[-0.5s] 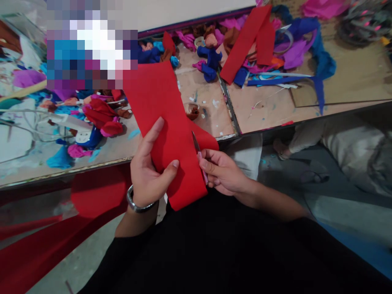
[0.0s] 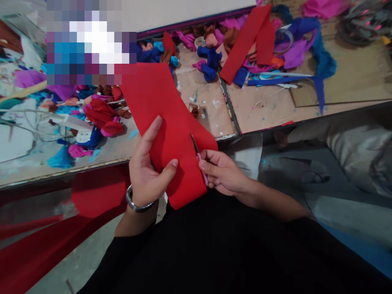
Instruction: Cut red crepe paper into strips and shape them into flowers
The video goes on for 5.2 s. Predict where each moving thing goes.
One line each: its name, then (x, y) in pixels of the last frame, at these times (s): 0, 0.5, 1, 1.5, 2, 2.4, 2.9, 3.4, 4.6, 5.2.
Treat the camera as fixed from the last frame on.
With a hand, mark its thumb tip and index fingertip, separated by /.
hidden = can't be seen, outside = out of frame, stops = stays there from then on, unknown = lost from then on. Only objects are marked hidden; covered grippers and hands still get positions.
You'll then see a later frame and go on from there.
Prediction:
red crepe paper strip with pointed end: (168, 135) (171, 137) (172, 139) (175, 141) (175, 141) (174, 141) (177, 142) (178, 145) (180, 149) (179, 148)
long red crepe paper strip: (206, 140) (206, 138) (205, 139) (207, 140) (206, 138) (205, 137) (206, 134) (210, 121) (208, 131) (207, 132)
small pink-handled scissors: (199, 156) (200, 153) (200, 151) stops
left hand: (184, 163)/(160, 121) (186, 165)/(163, 122) (187, 165)/(164, 124) (189, 167)/(167, 126) (191, 170)/(167, 126) (184, 164)/(159, 119) (181, 147)/(166, 113) (183, 149)/(167, 112) (187, 153)/(168, 113) (187, 154)/(168, 114)
right hand: (196, 160)/(202, 163) (197, 157)/(202, 161) (197, 155)/(202, 159) (198, 153)/(204, 157) (199, 152)/(203, 156) (198, 156)/(203, 158) (201, 156)/(205, 160) (198, 156)/(203, 157) stops

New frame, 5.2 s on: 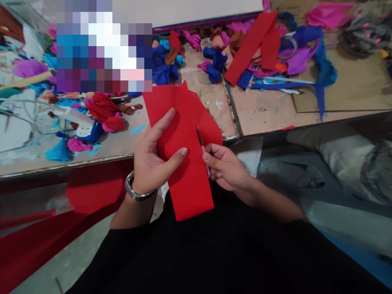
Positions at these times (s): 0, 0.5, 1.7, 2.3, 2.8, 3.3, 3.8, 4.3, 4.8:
long red crepe paper strip: (211, 132) (212, 132) (213, 125) (212, 125) (214, 122) (214, 119) stops
small pink-handled scissors: (203, 149) (204, 147) (204, 141) (204, 143) (204, 138) (204, 138) (206, 137) (206, 134) (207, 132)
left hand: (191, 153)/(174, 112) (190, 153)/(173, 112) (193, 155)/(179, 112) (193, 155)/(178, 112) (195, 157)/(179, 113) (195, 156)/(180, 113) (195, 158)/(181, 114) stops
right hand: (201, 153)/(205, 155) (202, 152)/(206, 156) (203, 146)/(207, 151) (203, 147)/(206, 153) (203, 144)/(208, 149) (203, 142)/(207, 148) (204, 141)/(209, 148) (205, 137)/(208, 145) (205, 136)/(210, 144)

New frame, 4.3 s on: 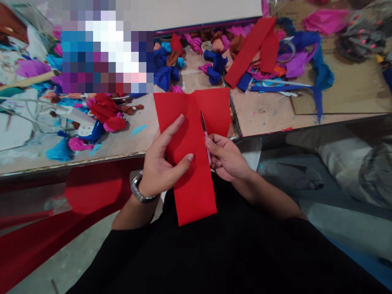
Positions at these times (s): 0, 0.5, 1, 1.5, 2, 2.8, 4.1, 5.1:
long red crepe paper strip: (217, 118) (216, 118) (217, 114) (219, 114) (220, 112) (225, 112) (220, 107) (220, 107)
small pink-handled scissors: (206, 135) (207, 132) (206, 129) (208, 127) (208, 126) (210, 123) (207, 111) (206, 112)
left hand: (196, 158)/(184, 117) (197, 160)/(183, 117) (197, 160)/(185, 118) (198, 160)/(188, 119) (199, 161)/(190, 120) (199, 162)/(192, 122) (202, 157)/(191, 118) (199, 151)/(189, 116)
right hand: (205, 137)/(208, 145) (205, 136)/(210, 144) (205, 132)/(209, 141) (206, 130)/(210, 139) (207, 130)/(211, 139) (207, 124)/(212, 135) (204, 110)/(210, 125) (202, 108)/(209, 123)

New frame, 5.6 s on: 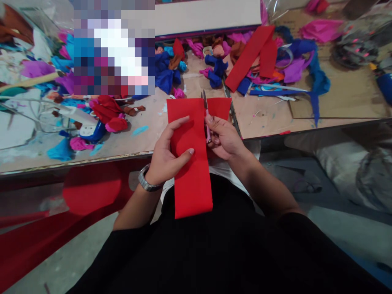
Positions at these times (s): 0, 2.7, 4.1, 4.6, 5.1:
red crepe paper strip with pointed end: (190, 147) outside (211, 24) stops
long red crepe paper strip: (220, 109) (216, 111) (149, 100) (163, 88) (174, 95)
small pink-handled scissors: (206, 113) (208, 113) (185, 96) outside outside
brown crepe paper scrap: hidden (185, 106) (187, 112) outside hidden
left hand: (198, 152)/(189, 119) (221, 33)/(220, 36) (133, 78)/(145, 85) (151, 62)/(160, 71) (167, 80)/(171, 76)
right hand: (203, 111)/(210, 126) (201, 121)/(202, 125) (198, 119)/(197, 119) outside unknown

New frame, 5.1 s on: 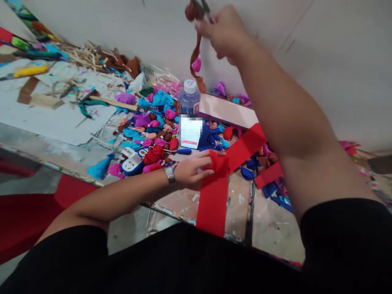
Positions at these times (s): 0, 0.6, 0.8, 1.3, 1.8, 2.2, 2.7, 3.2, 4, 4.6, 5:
long red crepe paper strip: (214, 196) (211, 192) (206, 191) (186, 213) (195, 190) (210, 192) (215, 194) (205, 191) (199, 193) (200, 192) (203, 192)
small pink-handled scissors: (248, 138) (233, 162) (223, 180) (261, 245) (282, 196) (289, 194) (299, 202) (306, 217) stops
dark blue crepe paper scrap: (210, 139) (210, 139) (210, 139) (210, 139) (210, 139) (210, 139) (210, 139) (210, 139) (210, 139) (217, 153) (263, 177)
left hand: (213, 175)/(217, 170) (206, 159)/(211, 151) (201, 151)/(204, 138) (110, 149)/(123, 141) (131, 172)/(130, 165) (151, 183)/(150, 179) (154, 183)/(153, 181) (142, 179)/(137, 177) (143, 174)/(129, 166) (145, 173)/(134, 163) (146, 174)/(135, 163)

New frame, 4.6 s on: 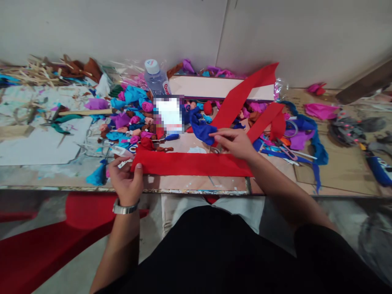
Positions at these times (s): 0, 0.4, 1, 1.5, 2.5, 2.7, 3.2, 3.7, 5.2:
long red crepe paper strip: (196, 164) (199, 164) (196, 166) (196, 165) (187, 162) (184, 163) (179, 164) (159, 162) (167, 168)
dark blue crepe paper scrap: (203, 129) (248, 136) (202, 156) (215, 145) (285, 104) stops
left hand: (141, 164)/(128, 159) (142, 164)/(129, 158) (142, 164)/(129, 159) (142, 164)/(131, 159) (135, 166)/(123, 161) (130, 170)/(122, 169) (118, 172)/(101, 155) (91, 174)/(71, 157) (89, 184)/(80, 172)
right hand: (213, 136)/(209, 136) (249, 125)/(254, 124) (207, 172)/(202, 154) (220, 149)/(222, 150) (231, 163)/(229, 149) (230, 165)/(228, 153) (234, 162)/(236, 161) (228, 155)/(229, 154) (221, 155)/(222, 152)

